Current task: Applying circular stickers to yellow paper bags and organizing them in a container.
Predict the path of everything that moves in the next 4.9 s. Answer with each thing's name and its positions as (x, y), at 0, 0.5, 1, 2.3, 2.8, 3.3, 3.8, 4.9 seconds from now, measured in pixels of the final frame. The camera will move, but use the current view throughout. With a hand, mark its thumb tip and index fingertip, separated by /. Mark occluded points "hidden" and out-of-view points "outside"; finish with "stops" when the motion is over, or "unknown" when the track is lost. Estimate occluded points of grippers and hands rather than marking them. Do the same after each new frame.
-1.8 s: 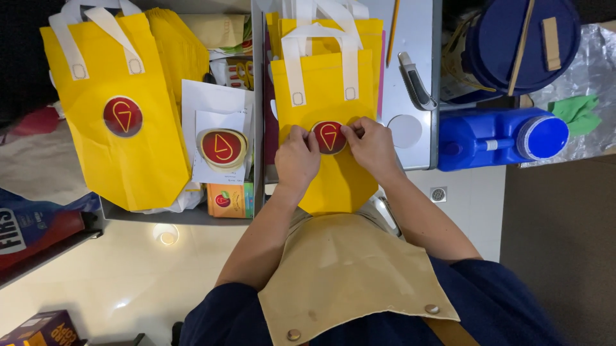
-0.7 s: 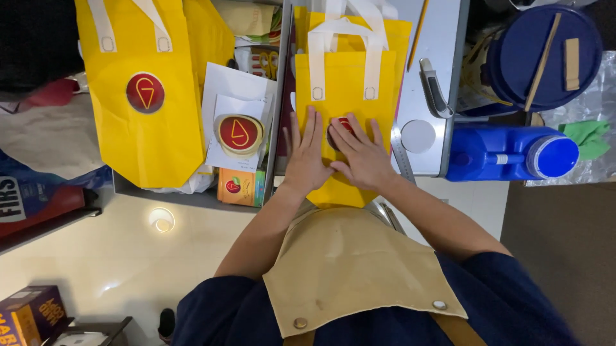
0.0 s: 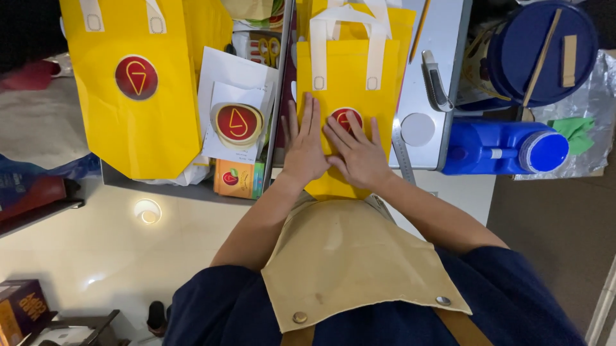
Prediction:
yellow bag with white handles: (345, 118) (345, 118) (345, 118) (345, 118) (349, 119) (343, 100) (126, 88) (130, 101)
round red logo sticker: (345, 124) (345, 125) (346, 124) (343, 122) (348, 126) (336, 123) (124, 86) (128, 98)
round red logo sticker: (237, 122) (237, 122) (237, 122) (237, 122) (237, 122) (237, 122) (237, 122) (236, 137)
left hand: (336, 154)/(317, 100) (337, 158)/(317, 101) (335, 158)/(316, 101) (342, 162)/(314, 101) (336, 161)/(300, 121) (276, 126)/(266, 103) (67, 91)/(52, 75) (219, 135)/(220, 132)
right hand: (327, 157)/(323, 126) (330, 147)/(334, 113) (329, 156)/(328, 125) (340, 161)/(339, 132) (372, 154)/(401, 123) (392, 130)/(407, 101) (378, 142)/(372, 133) (359, 162)/(358, 147)

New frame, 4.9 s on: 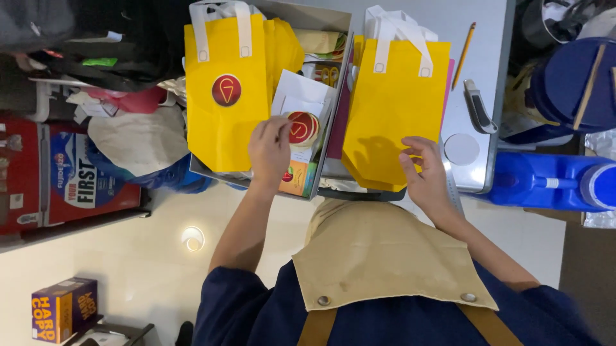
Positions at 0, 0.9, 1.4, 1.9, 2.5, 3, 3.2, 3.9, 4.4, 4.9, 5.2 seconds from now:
round red logo sticker: (300, 127) (365, 162) (376, 181) (381, 189) (388, 191) (389, 193) hidden hidden hidden hidden hidden
left hand: (288, 124)/(289, 122) (363, 160)/(348, 139) (373, 162)/(378, 157) (378, 172)/(385, 175) (392, 177)/(391, 177) (386, 185)/(392, 186) (384, 187)/(387, 189) (387, 205)/(399, 207) (394, 199)/(398, 203) (398, 195)/(400, 199) (400, 191)/(401, 192)
right hand: (403, 154)/(402, 141) (380, 153)/(373, 152) (382, 161)/(377, 159) (383, 174)/(381, 171) (391, 178)/(390, 174) (390, 181)/(384, 180) (387, 184)/(383, 185) (397, 198)/(394, 199) (400, 197)/(395, 198) (403, 194)/(397, 194) (403, 193)/(396, 188)

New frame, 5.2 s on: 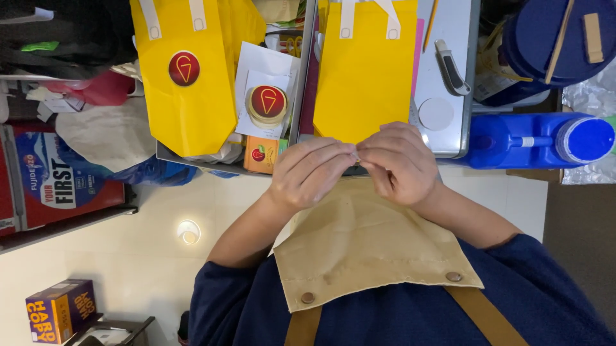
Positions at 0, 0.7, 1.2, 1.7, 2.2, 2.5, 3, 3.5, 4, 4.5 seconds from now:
yellow bag with white handles: (366, 74) (366, 74) (366, 74) (366, 74) (366, 74) (366, 74) (366, 74) (364, 69) (360, 98) (359, 104)
round red logo sticker: hidden hidden (358, 124) (377, 113) (366, 82) (366, 70) (363, 70) (363, 79) (362, 120) (360, 108)
round white sticker backing: hidden (380, 153) (440, 111) stops
left hand: (354, 152)/(356, 154) (374, 157)/(374, 154) (336, 108)/(331, 113) (373, 94)/(367, 91) (351, 69)/(341, 56) (350, 66)/(346, 75) (349, 64)/(343, 74) (345, 75)/(344, 80) (342, 117)/(341, 121) (342, 105)/(338, 109)
right hand: (363, 157)/(356, 153) (395, 138)/(391, 140) (428, 120)/(432, 118) (399, 111)/(399, 106) (385, 80)/(382, 83) (383, 64)/(382, 73) (379, 65)/(382, 73) (382, 74)/(382, 77) (380, 114)/(382, 116) (376, 104)/(379, 109)

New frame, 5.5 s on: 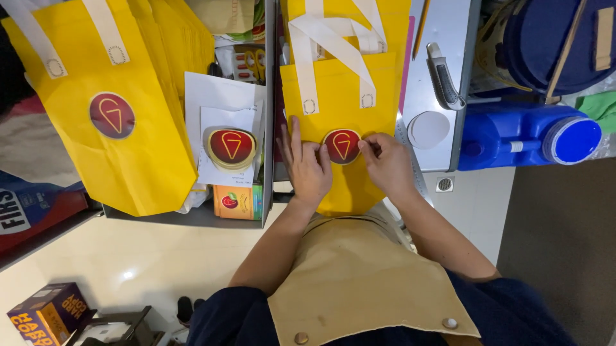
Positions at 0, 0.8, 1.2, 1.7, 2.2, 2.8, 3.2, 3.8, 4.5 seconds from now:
left hand: (323, 145)/(320, 149) (325, 146)/(321, 151) (326, 145)/(320, 150) (331, 154)/(327, 139) (327, 181)/(311, 128) (336, 178)/(311, 125) stops
right hand: (359, 143)/(362, 143) (358, 148)/(362, 150) (358, 149)/(363, 152) (355, 153)/(355, 150) (320, 177)/(317, 142) (335, 171)/(343, 134) (318, 169)/(320, 134) (340, 170)/(340, 135) (334, 176)/(325, 150)

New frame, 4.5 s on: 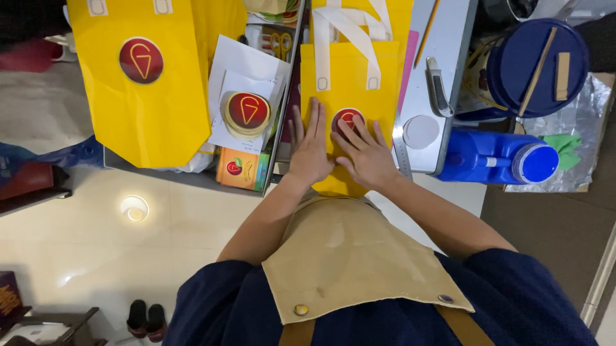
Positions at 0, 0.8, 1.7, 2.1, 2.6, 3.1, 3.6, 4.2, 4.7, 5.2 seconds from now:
yellow bag with white handles: (346, 119) (346, 119) (346, 119) (353, 122) (324, 76) (137, 67) (150, 83) stops
round red logo sticker: (347, 125) (349, 125) (349, 125) (353, 129) (321, 78) (138, 70) (150, 82) stops
round red logo sticker: (248, 111) (248, 111) (248, 111) (248, 111) (248, 111) (248, 111) (248, 111) (251, 113) (338, 203) (347, 217)
left hand: (335, 159)/(323, 106) (341, 160)/(323, 105) (342, 162)/(312, 107) (332, 159)/(300, 130) (259, 110)/(233, 88) (94, 95)/(66, 85) (241, 120)/(231, 89) (249, 114)/(249, 110) (330, 192)/(337, 194) (343, 206)/(344, 209)
right hand: (337, 158)/(332, 133) (357, 147)/(361, 122) (329, 141)/(326, 120) (375, 155)/(396, 133) (421, 146)/(438, 111) (345, 174)/(345, 152) (334, 173)/(331, 154) (349, 180)/(349, 161) (345, 189)/(338, 185) (352, 203)/(346, 205)

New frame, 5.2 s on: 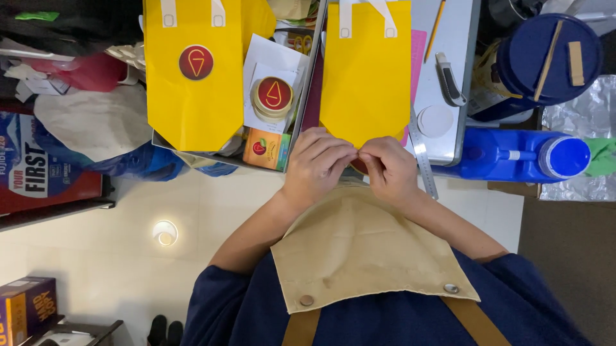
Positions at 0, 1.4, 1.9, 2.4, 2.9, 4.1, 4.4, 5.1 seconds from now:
round red logo sticker: (359, 164) hidden hidden hidden hidden (368, 110) (369, 109) (381, 122)
left hand: (355, 149)/(355, 150) (367, 194)/(383, 188) (376, 158)/(386, 164) (384, 131)/(390, 144) (393, 118)/(397, 129) (349, 99)/(346, 101) (351, 99)/(349, 100) (376, 103)/(373, 101)
right hand: (363, 152)/(358, 155) (385, 189)/(383, 180) (391, 164)/(390, 161) (394, 150)/(393, 147) (400, 142)/(398, 138) (454, 108)/(453, 110) (442, 120)/(443, 119) (400, 116)/(399, 117)

